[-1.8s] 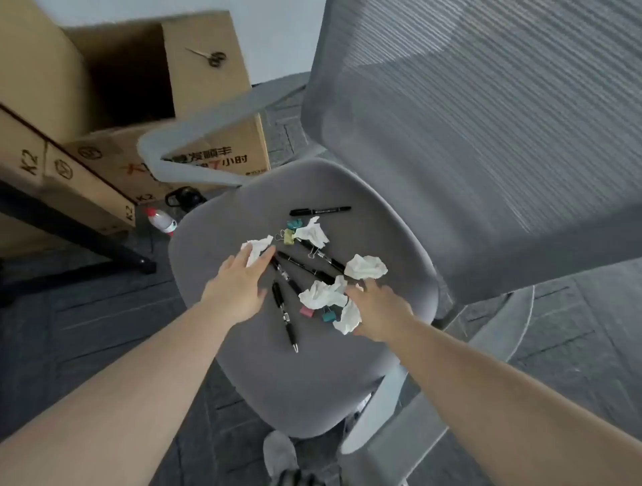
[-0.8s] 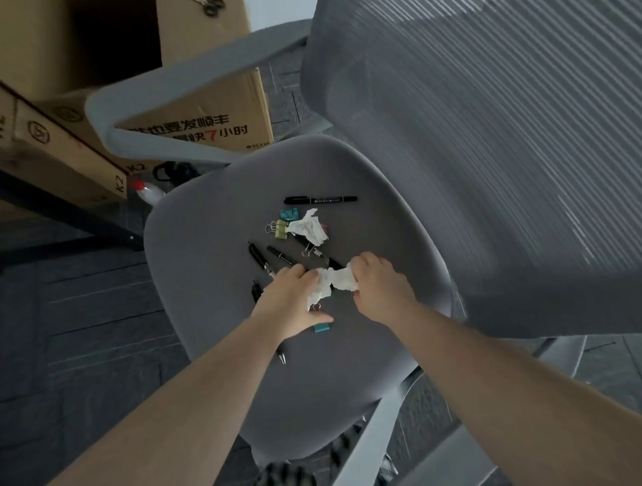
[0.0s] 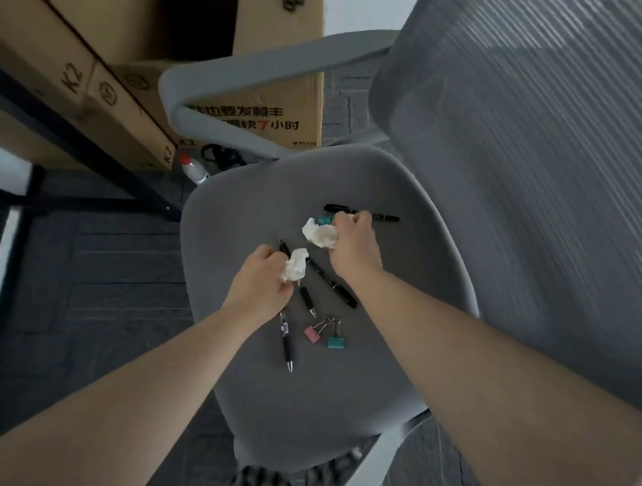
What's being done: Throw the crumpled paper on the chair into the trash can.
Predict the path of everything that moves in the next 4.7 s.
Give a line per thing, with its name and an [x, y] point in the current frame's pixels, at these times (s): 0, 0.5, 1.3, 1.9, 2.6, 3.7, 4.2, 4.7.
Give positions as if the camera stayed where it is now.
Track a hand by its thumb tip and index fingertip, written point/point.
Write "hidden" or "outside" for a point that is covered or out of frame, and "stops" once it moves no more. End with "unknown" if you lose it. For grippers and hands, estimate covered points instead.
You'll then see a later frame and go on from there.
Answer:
crumpled white paper: [295, 265] [259, 292] outside outside outside outside outside hidden
crumpled white paper: [321, 234] [315, 244] outside outside outside outside outside hidden
left hand: [279, 279]/[278, 275] [244, 310]/[238, 307] outside outside outside outside outside outside
right hand: [339, 250]/[337, 229] [340, 250]/[331, 235] outside outside outside outside outside outside

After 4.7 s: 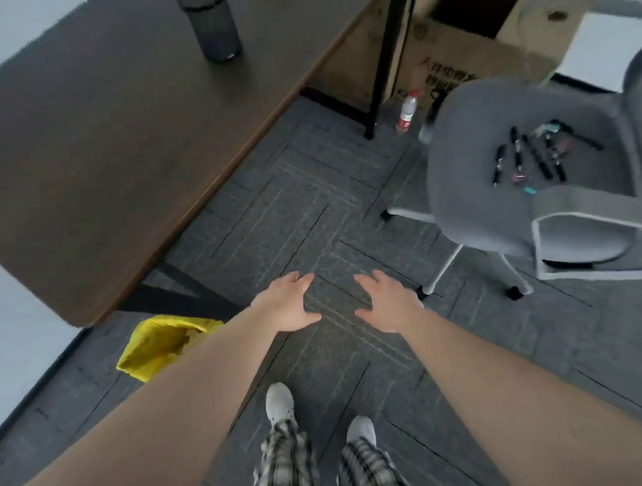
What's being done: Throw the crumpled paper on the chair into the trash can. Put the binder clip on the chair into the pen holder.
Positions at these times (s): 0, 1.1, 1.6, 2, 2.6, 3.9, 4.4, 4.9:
pink, teal and yellow binder clips: [525, 184] [525, 184] [535, 192] hidden hidden [542, 137] [542, 133] [523, 75]
pink and teal binder clips: [557, 137] [557, 137] [557, 137] [565, 149] [577, 140] [553, 131] [554, 130] [506, 78]
left hand: [323, 314]/[311, 270] [529, 159]/[543, 135] [547, 192]/[542, 179] [536, 186]/[537, 183] [535, 176]/[537, 173] [552, 133]/[543, 127] [546, 133]/[544, 124] [532, 74]/[527, 66]
right hand: [355, 309]/[356, 271] [580, 159]/[586, 135] [588, 161]/[580, 138] [575, 159]/[562, 145] [579, 150]/[589, 141] [560, 137]/[552, 126] [566, 134]/[557, 125] [581, 77]/[568, 70]

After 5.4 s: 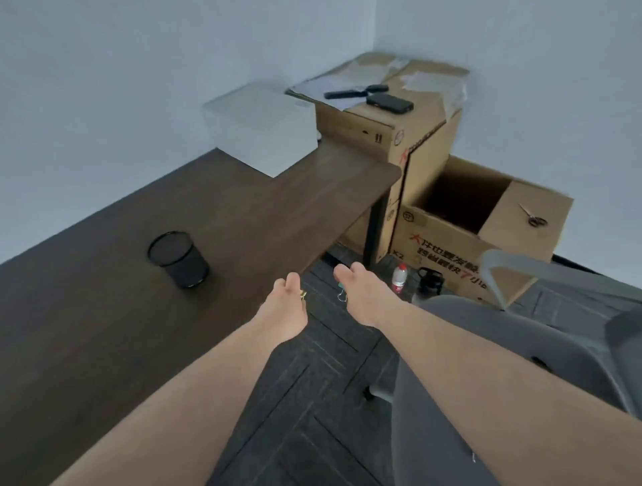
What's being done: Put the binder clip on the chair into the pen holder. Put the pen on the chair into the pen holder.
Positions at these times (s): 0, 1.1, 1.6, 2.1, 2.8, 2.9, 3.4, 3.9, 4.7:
pink, teal and yellow binder clips: [303, 295] [172, 249] [173, 256] [178, 267] stops
pink and teal binder clips: [342, 294] [177, 248] [175, 254] [185, 267] stops
pair of black click pens: [483, 411] [483, 411] [483, 411] [483, 411] [483, 411] [483, 411] [483, 411] [479, 414] [464, 370]
bunch of black pens and markers: [539, 418] [539, 418] [539, 418] [539, 418] [539, 418] [539, 418] [539, 418] [536, 409] [523, 384]
left hand: [302, 298]/[297, 289] [152, 242]/[149, 238] [155, 246]/[151, 245] [162, 249]/[147, 238] [237, 272]/[231, 237] [272, 288]/[268, 250] [428, 378]/[428, 334] [493, 405]/[459, 378] [457, 387]/[451, 376]
right hand: [354, 294]/[341, 280] [164, 242]/[161, 234] [162, 244]/[159, 239] [166, 243]/[152, 230] [250, 270]/[248, 236] [288, 290]/[287, 250] [474, 400]/[485, 361] [532, 426]/[542, 405] [538, 404]/[535, 396]

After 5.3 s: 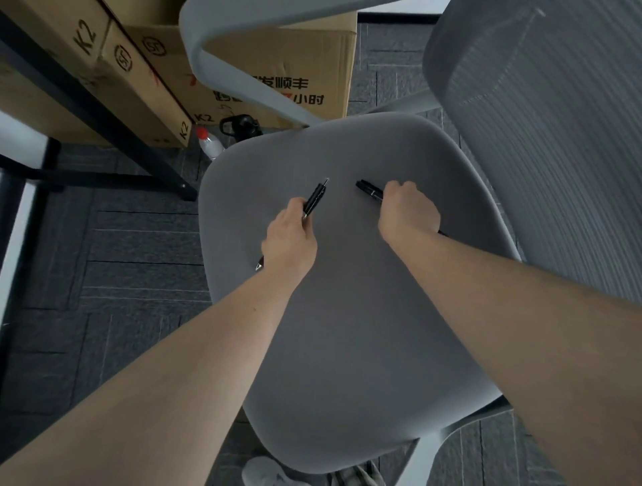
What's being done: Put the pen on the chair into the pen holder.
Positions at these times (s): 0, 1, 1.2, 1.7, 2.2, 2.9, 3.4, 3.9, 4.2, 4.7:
pair of black click pens: [311, 203] hidden hidden hidden hidden hidden outside outside stops
bunch of black pens and markers: [374, 192] outside hidden hidden hidden hidden hidden outside stops
right hand: [397, 218]/[396, 197] outside unknown

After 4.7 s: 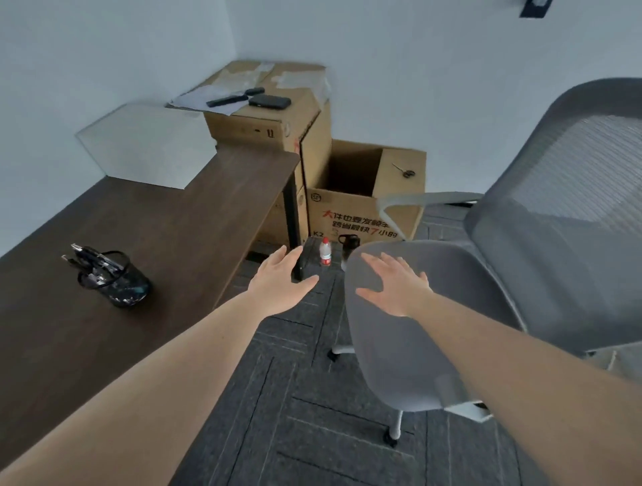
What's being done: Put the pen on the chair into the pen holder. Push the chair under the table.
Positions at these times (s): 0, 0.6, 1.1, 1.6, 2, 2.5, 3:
gray mesh office chair: [431, 316] [431, 316] [426, 307] [427, 310] [407, 329] [362, 333] [313, 326]
left hand: [317, 274]/[300, 243] [532, 383]/[499, 327] [522, 401]/[514, 363] [507, 411]/[504, 372] [478, 460]/[479, 416] [366, 470]/[381, 428] [272, 453]/[292, 412]
right hand: [358, 286]/[364, 249] [583, 389]/[613, 350] [574, 362]/[640, 354] [561, 370]/[628, 370] [539, 410]/[612, 413] [444, 442]/[518, 443] [351, 439]/[420, 430]

